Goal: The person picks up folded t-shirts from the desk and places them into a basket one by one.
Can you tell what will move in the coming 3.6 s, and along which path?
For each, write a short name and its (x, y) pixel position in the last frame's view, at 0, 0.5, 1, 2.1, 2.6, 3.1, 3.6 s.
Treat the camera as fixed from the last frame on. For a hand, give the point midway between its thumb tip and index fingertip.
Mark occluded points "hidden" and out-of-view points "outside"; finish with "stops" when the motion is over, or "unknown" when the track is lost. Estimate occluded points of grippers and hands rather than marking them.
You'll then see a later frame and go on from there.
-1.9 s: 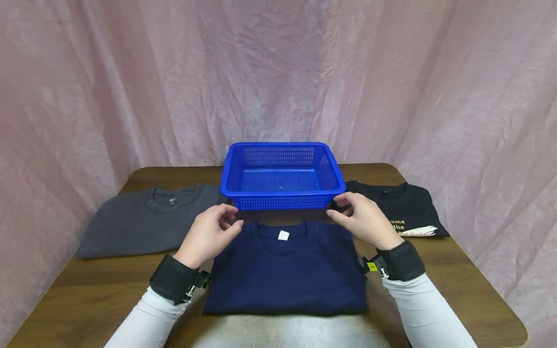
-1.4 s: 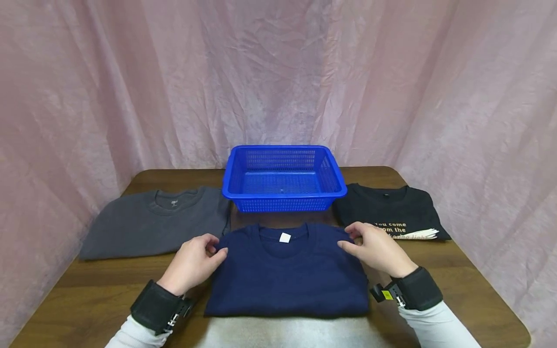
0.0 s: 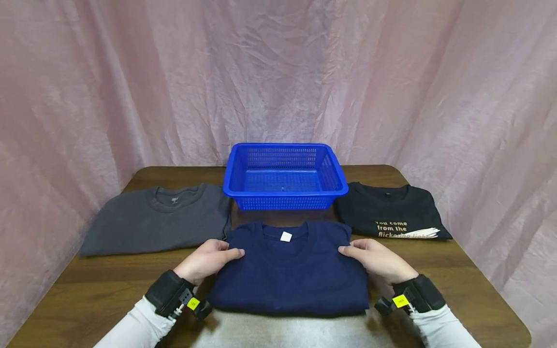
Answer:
navy folded t-shirt: (289, 269) (290, 268) (291, 268) (290, 245) (290, 233) (288, 214) (287, 202)
left hand: (234, 255) (238, 256) (241, 252) (226, 229) (225, 217) (227, 203) (230, 191)
right hand: (337, 254) (338, 254) (339, 255) (347, 234) (348, 222) (344, 205) (339, 191)

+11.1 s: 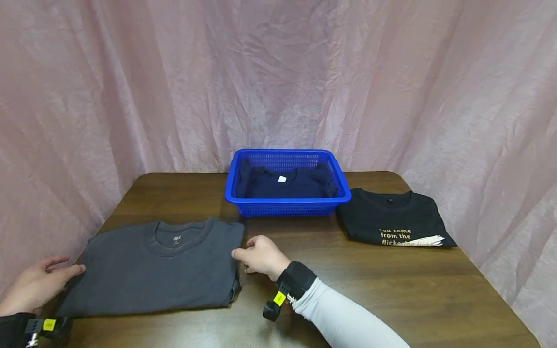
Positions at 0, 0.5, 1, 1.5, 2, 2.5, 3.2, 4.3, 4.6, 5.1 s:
gray folded t-shirt: (159, 269) (159, 268) (159, 269) (158, 269) (150, 269) (142, 264) (162, 242) (233, 222) (250, 221) hidden
right hand: (235, 253) (219, 251) (219, 256) (220, 254) (220, 255) (219, 250) (241, 228) (297, 209) (310, 209) unknown

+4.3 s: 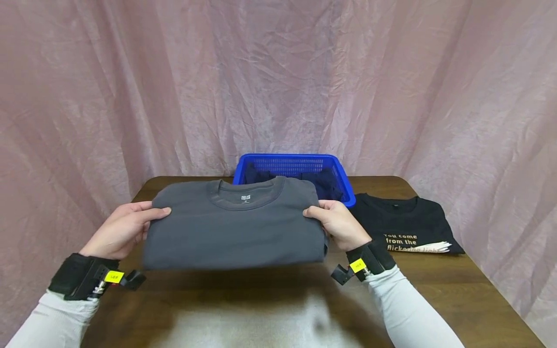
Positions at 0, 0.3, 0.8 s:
gray folded t-shirt: (237, 225) (253, 224) hidden
left hand: (170, 213) (188, 210) unknown
right hand: (300, 213) (313, 213) unknown

